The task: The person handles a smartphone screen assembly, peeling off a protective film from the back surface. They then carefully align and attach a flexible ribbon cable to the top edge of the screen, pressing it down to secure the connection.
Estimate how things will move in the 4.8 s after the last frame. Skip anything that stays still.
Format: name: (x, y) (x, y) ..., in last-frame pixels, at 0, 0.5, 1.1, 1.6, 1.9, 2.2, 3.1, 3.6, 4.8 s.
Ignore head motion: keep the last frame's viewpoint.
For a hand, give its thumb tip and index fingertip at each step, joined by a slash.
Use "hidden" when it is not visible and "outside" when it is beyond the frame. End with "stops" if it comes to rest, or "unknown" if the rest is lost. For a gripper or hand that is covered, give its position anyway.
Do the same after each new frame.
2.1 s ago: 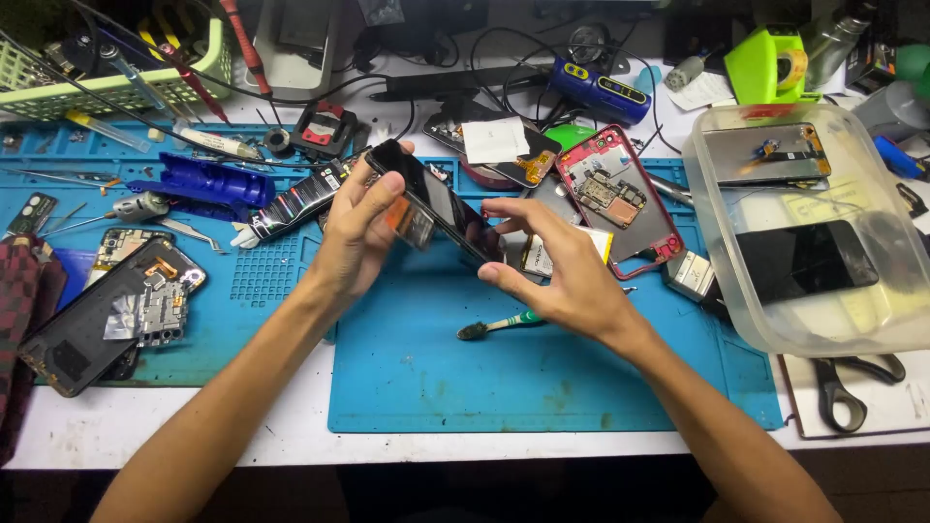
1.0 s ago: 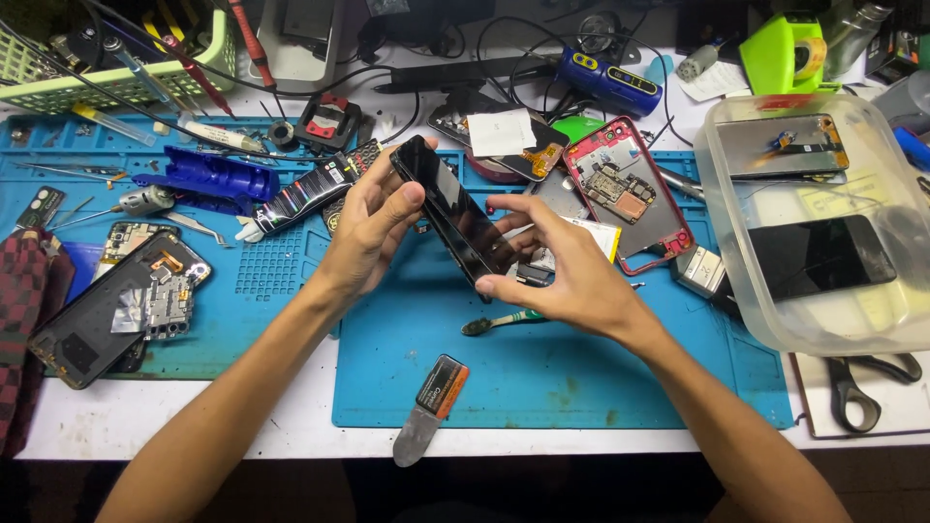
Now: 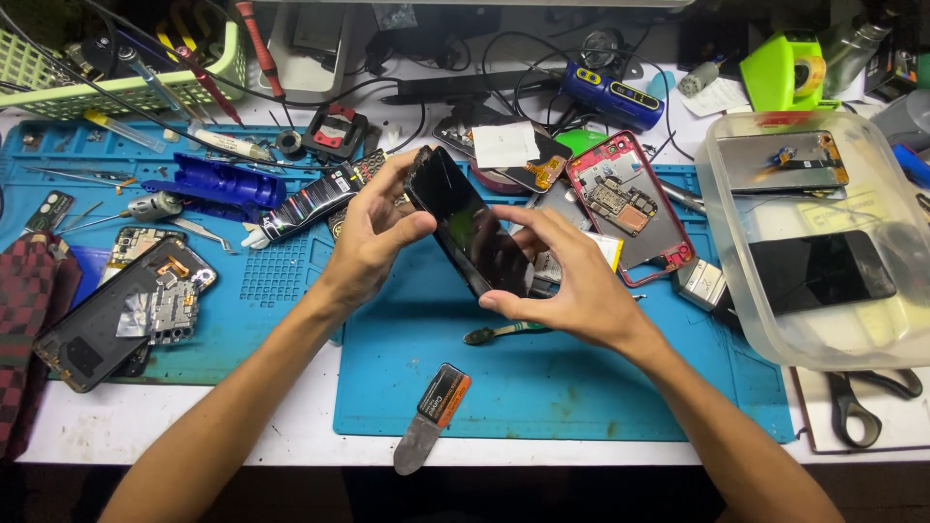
smartphone screen assembly with orange ribbon cable: (466, 222) (483, 219) (542, 172) (463, 221) (468, 215) (471, 210) (476, 215) (442, 268) (448, 285)
grey metal phone mid-frame: (453, 232) (433, 275) (406, 226) (419, 262) (419, 260) (420, 259) (441, 235) stops
left hand: (437, 213)/(433, 149) (393, 224)/(439, 196) (378, 152)/(442, 183) (425, 197)/(431, 165) (430, 196)/(432, 167) (436, 202)/(436, 166) (362, 159)/(444, 177) (452, 218)/(468, 201) (474, 225)/(466, 265)
right hand: (487, 301)/(496, 209) (502, 292)/(517, 198) (601, 222)/(548, 162) (491, 281)/(523, 220) (495, 273)/(517, 245) (494, 262)/(534, 268) (518, 245)/(530, 252) (523, 230)/(511, 230) (517, 251)/(501, 241)

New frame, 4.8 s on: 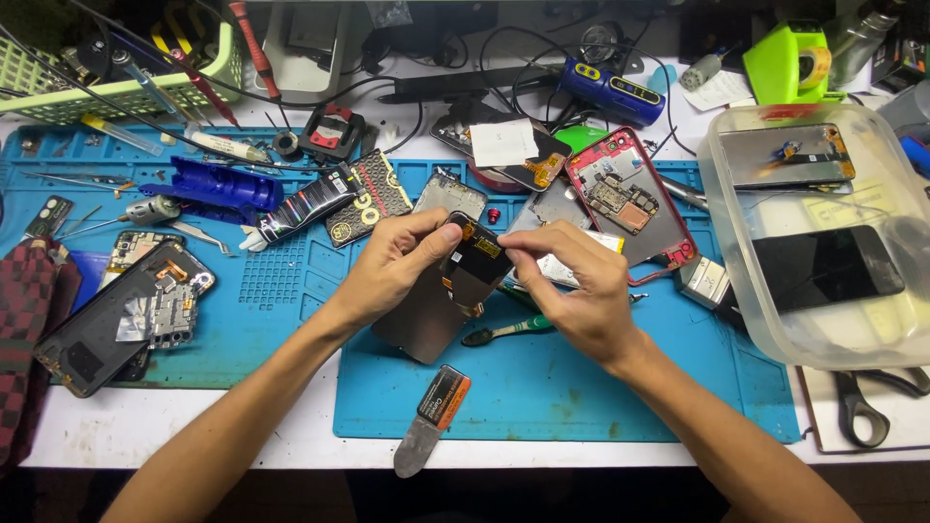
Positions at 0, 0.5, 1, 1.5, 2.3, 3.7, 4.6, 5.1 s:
smartphone screen assembly with orange ribbon cable: (443, 286) (451, 295) (452, 302) (462, 304) (653, 250) (779, 214) (728, 230) (630, 295)
left hand: (469, 225)/(462, 265) (478, 238)/(461, 273) (480, 244)/(470, 275) (496, 263)/(499, 263) (690, 189)/(690, 182) (821, 164)/(811, 147) (771, 166)/(771, 148) (676, 237)/(672, 180)
right hand: (513, 250)/(497, 241) (510, 260)/(495, 253) (503, 263)/(504, 270) (510, 243)/(507, 268) (888, 149)/(872, 160) (852, 92)/(859, 108) outside/(929, 91) (760, 258)/(745, 234)

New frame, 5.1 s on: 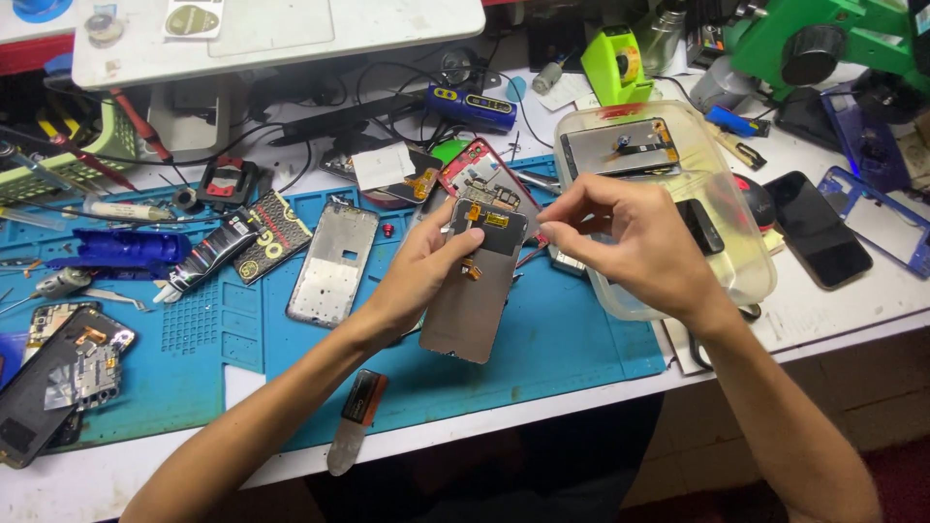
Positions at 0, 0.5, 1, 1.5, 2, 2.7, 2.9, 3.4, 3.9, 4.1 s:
smartphone screen assembly with orange ribbon cable: (474, 280) (459, 276) (455, 272) (456, 275) (452, 263) (438, 264) (443, 269) (522, 252) (609, 196) (611, 202)
left hand: (490, 229)/(494, 183) (473, 230)/(488, 184) (469, 233)/(476, 176) (469, 235)/(478, 186) (464, 212)/(480, 165) (450, 219)/(456, 191) (458, 224)/(474, 200) (524, 199)/(520, 171) (616, 148)/(578, 126) (619, 153)/(591, 136)
right hand: (542, 236)/(533, 219) (502, 226)/(498, 235) (488, 215)/(490, 232) (486, 223)/(496, 235) (477, 211)/(494, 200) (649, 100)/(643, 87) (685, 81)/(692, 87) (645, 64)/(651, 88) (652, 89)/(696, 101) (655, 96)/(671, 116)

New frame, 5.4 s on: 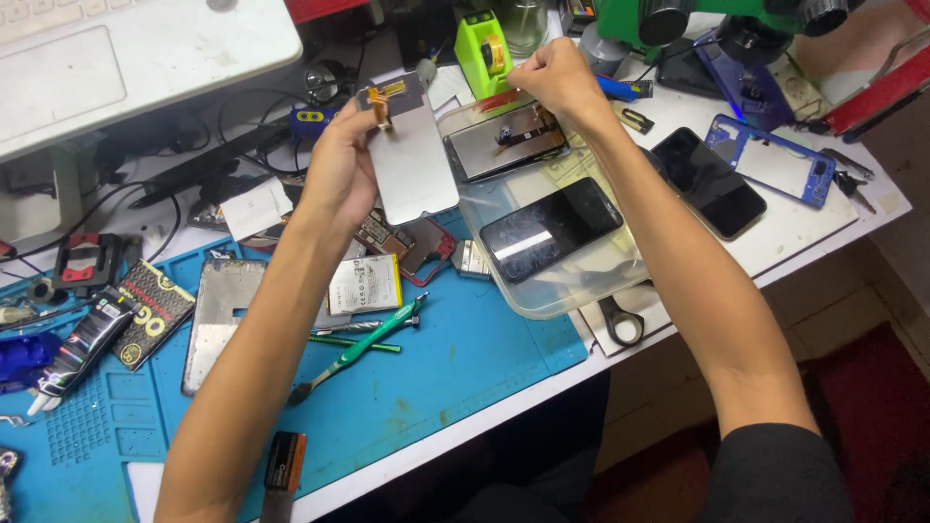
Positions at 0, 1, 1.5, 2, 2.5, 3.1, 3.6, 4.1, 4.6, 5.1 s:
smartphone screen assembly with orange ribbon cable: (408, 148) (339, 342) (330, 346) (330, 343) (319, 330) (239, 305) (222, 283) (181, 293) (204, 308) (226, 312)
left hand: (390, 113)/(391, 92) (346, 293)/(370, 251) (345, 301)/(338, 312) (344, 300)/(324, 315) (324, 291)/(338, 265) (245, 249)/(257, 235) (158, 283)/(171, 258) (172, 301)/(185, 284) (198, 313)/(207, 292) (220, 323)/(230, 316)
right hand: (516, 80)/(543, 95) (362, 284)/(353, 278) (337, 284)/(294, 218) (319, 288)/(291, 221) (304, 276)/(331, 269) (232, 233)/(247, 228) (264, 265)/(256, 229) (247, 332)/(226, 270) (250, 309)/(241, 301) (269, 315)/(273, 311)

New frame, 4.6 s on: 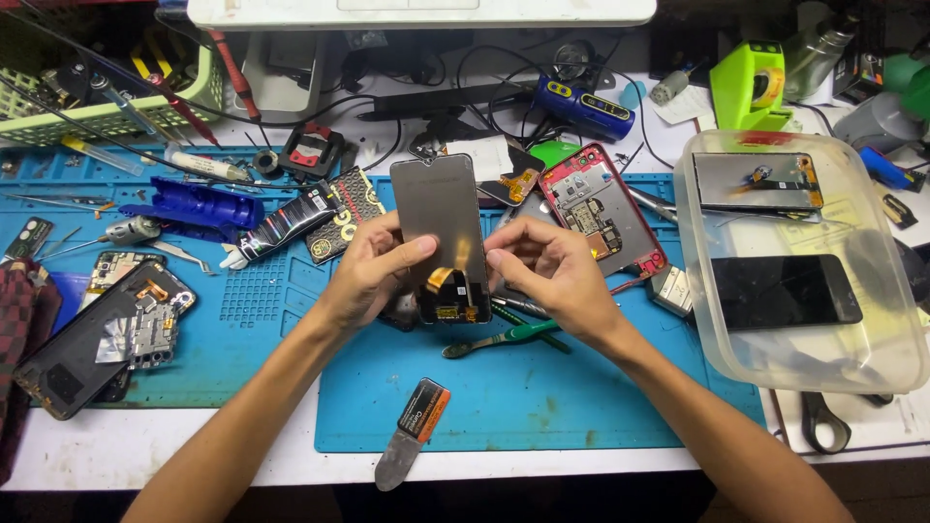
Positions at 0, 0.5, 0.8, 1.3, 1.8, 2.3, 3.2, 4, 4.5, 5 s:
smartphone screen assembly with orange ribbon cable: (440, 238) (454, 250) (462, 259) (452, 275) (425, 203) (420, 204) (439, 225) (425, 217) (444, 244) (433, 220)
left hand: (437, 241)/(446, 224) (449, 258)/(459, 255) (453, 267)/(467, 267) (463, 262)/(474, 248) (439, 235)/(445, 216) (441, 236)/(439, 206) (457, 247)/(458, 257) (443, 252)/(441, 237) (471, 254)/(461, 280) (448, 262)/(445, 275)
right hand: (489, 256)/(477, 245) (489, 268)/(491, 266) (493, 275)/(499, 274) (506, 241)/(496, 214) (490, 241)/(502, 218) (505, 234)/(499, 227) (520, 255)/(524, 258) (508, 236)/(507, 229) (523, 245)/(525, 245) (526, 248)/(528, 249)

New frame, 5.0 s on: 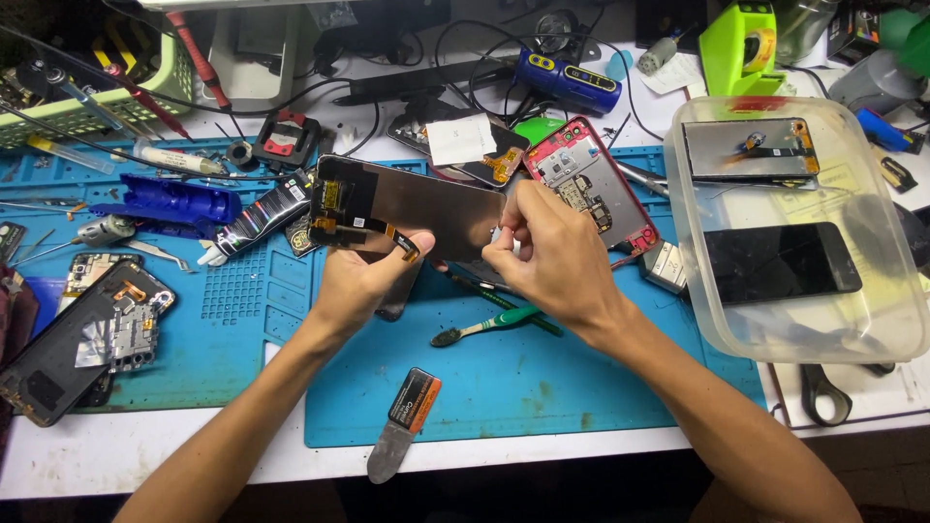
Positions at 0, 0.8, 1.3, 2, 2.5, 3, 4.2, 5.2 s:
smartphone screen assembly with orange ribbon cable: (408, 209) (373, 198) (392, 212) (393, 204) (416, 224) (416, 224) (422, 230) (411, 214)
left hand: (427, 252)/(425, 266) (396, 226)/(393, 197) (420, 242)/(418, 252) (420, 242)/(409, 212) (457, 242)/(457, 235) (446, 244)/(456, 233) (453, 244)/(457, 230) (434, 237)/(438, 214)
right hand: (507, 233)/(509, 234) (466, 266)/(481, 271) (485, 224)/(484, 222) (486, 213)/(482, 212) (500, 204)/(503, 201) (514, 196)/(505, 190) (513, 192)/(503, 195) (525, 180)/(494, 182)

